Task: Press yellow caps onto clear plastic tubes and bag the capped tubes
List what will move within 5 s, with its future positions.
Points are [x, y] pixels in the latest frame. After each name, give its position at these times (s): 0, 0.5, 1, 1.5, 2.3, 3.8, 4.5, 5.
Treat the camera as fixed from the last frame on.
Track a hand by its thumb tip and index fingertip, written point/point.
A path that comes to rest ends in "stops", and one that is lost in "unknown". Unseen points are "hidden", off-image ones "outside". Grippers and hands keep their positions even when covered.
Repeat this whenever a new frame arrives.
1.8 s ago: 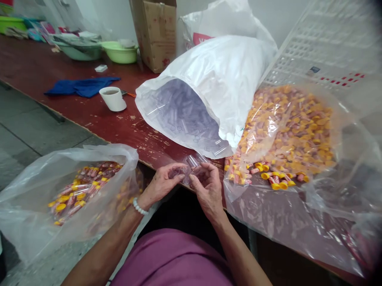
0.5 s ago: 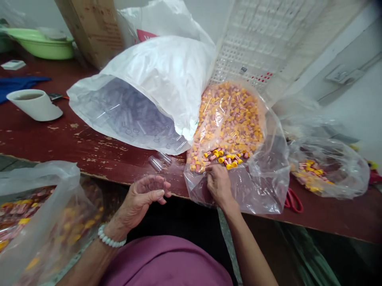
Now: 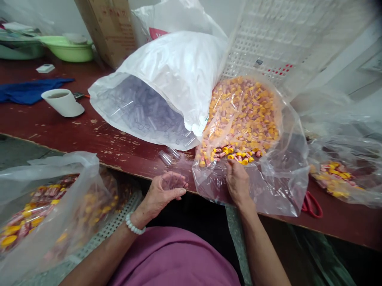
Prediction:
bunch of clear plastic tubes: [172, 182] [185, 186] [176, 183] [176, 182] [185, 190] [185, 189] [183, 195] [185, 196]
yellow cap with pink insert: hidden [199, 181] [186, 178] [186, 178] [197, 187] hidden hidden hidden
left hand: [187, 191]/[183, 179] [199, 196]/[197, 188] [189, 188]/[185, 182] [190, 189]/[185, 182] [195, 199]/[191, 193] [194, 199]/[194, 190] [187, 209]/[190, 203] [190, 211]/[193, 202]
right hand: [225, 164]/[224, 159] [196, 192]/[200, 180] [220, 167]/[218, 162] [213, 163]/[212, 161] [201, 185]/[196, 174] [179, 200]/[186, 178] [177, 213]/[179, 187] [179, 213]/[181, 188]

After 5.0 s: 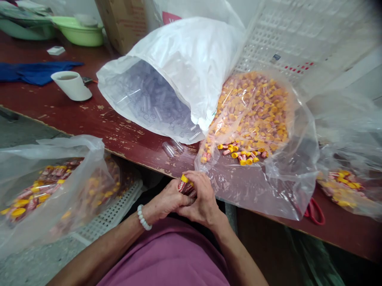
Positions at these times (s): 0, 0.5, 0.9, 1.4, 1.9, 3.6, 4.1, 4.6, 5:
bunch of clear plastic tubes: [186, 188] [185, 184] [183, 181] [180, 184] [178, 184] [30, 163] hidden hidden hidden
bunch of clear plastic tubes: [173, 148] [173, 148] [173, 148] [173, 148] [173, 148] [173, 148] [173, 148] [177, 150] [174, 156]
left hand: [190, 203]/[194, 195] [189, 202]/[192, 193] [189, 198]/[191, 192] [183, 192]/[185, 186] [183, 195]/[186, 190] [61, 161]/[53, 159] unknown
right hand: [179, 204]/[183, 180] [177, 205]/[184, 175] [174, 202]/[182, 173] [176, 205]/[178, 183] [171, 200]/[174, 180] [187, 176]/[191, 158] [179, 154]/[176, 145] [184, 151]/[184, 145] [180, 166]/[175, 157]

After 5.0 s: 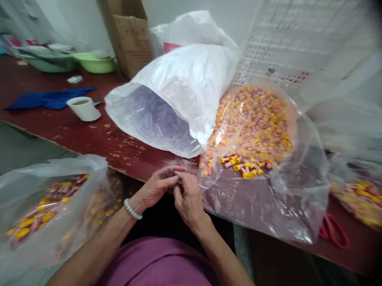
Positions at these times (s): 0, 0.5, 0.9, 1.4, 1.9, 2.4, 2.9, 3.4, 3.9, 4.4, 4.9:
bunch of clear plastic tubes: [173, 172] [179, 183] [187, 193] [186, 193] [179, 186] [182, 187] [188, 194] [189, 199] [154, 201] hidden hidden
yellow cap with pink insert: hidden hidden [205, 191] [190, 189] [187, 181] [189, 183] hidden hidden hidden hidden hidden
left hand: [180, 178]/[183, 171] [192, 189]/[190, 183] [198, 197]/[202, 190] [197, 197]/[194, 198] [191, 192]/[193, 185] [193, 192]/[195, 185] [195, 198]/[196, 198] [193, 206]/[193, 205] [163, 206]/[166, 200] unknown
right hand: [178, 183]/[173, 174] [244, 170]/[246, 170] [204, 191]/[198, 184] [209, 194]/[197, 189] [222, 163]/[228, 159] [234, 162]/[233, 157] [196, 189]/[192, 177] [206, 166]/[202, 156] [149, 214]/[148, 189] [169, 159]/[167, 149] [184, 150]/[180, 143]

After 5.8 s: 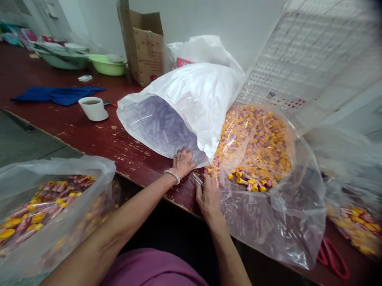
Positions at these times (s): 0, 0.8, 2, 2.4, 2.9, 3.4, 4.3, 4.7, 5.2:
bunch of clear plastic tubes: [198, 179] [177, 179] [170, 167] [176, 179] [174, 177] [180, 184] [180, 186] [182, 188] [187, 193]
left hand: [195, 162]/[193, 157] [185, 179]/[186, 176] [178, 173]/[180, 159] [184, 185]/[186, 173] [177, 172]/[177, 160] [182, 185]/[189, 173] [191, 189]/[191, 178] [195, 192]/[194, 181] [198, 200]/[199, 185]
right hand: [200, 184]/[200, 175] [191, 182]/[183, 176] [178, 166]/[176, 162] [183, 181]/[180, 169] [179, 191]/[177, 187] [181, 187]/[189, 174] [254, 183]/[253, 180] [239, 184]/[233, 179] [238, 181]/[240, 175]

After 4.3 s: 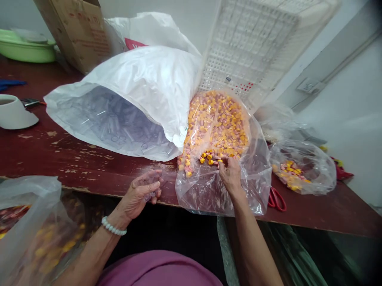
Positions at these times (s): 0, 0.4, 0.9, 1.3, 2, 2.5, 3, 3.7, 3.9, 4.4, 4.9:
bunch of clear plastic tubes: [150, 184] [152, 184] [157, 189] [163, 192] [166, 199] [166, 201] [163, 199] [169, 195] [171, 194] [169, 195] [176, 197]
yellow cap with pink insert: hidden hidden [208, 160] [180, 183] [180, 188] [182, 190] [176, 189] [182, 193] [183, 192] [185, 195] [189, 202]
yellow cap with pink insert: hidden hidden hidden [222, 175] [222, 175] [222, 175] [222, 175] [222, 175] [222, 175] [221, 171] [186, 190]
left hand: [161, 183]/[161, 172] [166, 185]/[165, 174] [170, 192]/[169, 177] [172, 194]/[173, 181] [174, 197]/[175, 186] [173, 201]/[175, 187] [174, 200]/[176, 188] [180, 195]/[177, 186] [183, 203]/[179, 187] [185, 203]/[179, 187] [191, 208]/[185, 196]
right hand: [220, 162]/[220, 159] [209, 166]/[204, 162] [206, 163]/[208, 158] [186, 185]/[184, 184] [162, 222]/[179, 185] [161, 221]/[181, 187] [160, 223]/[174, 185] [165, 213]/[177, 176] [166, 221]/[176, 174] [221, 171]/[219, 169] [192, 194]/[191, 175]

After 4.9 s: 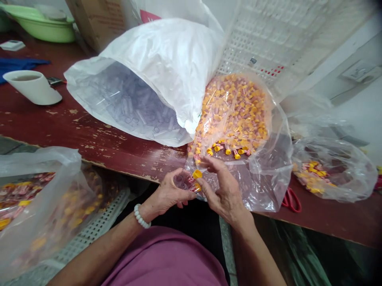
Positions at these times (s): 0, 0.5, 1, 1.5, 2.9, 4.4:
bunch of clear plastic tubes: [185, 182] [183, 185] [181, 181] [179, 182] [177, 179] [180, 177]
yellow cap with pink insert: [198, 188] [193, 184] [188, 179] [190, 181] [187, 185] hidden
yellow cap with pink insert: [196, 175] [187, 177] [181, 169] [182, 171] [182, 176] hidden
left hand: [199, 194]/[194, 182] [196, 193]/[191, 181] [192, 189]/[190, 177] [192, 189]/[182, 176] stops
right hand: [202, 180]/[203, 161] [172, 214]/[187, 175] [176, 197]/[186, 173] [208, 152]/[210, 150] [219, 152]/[220, 148] [189, 197]/[178, 173]

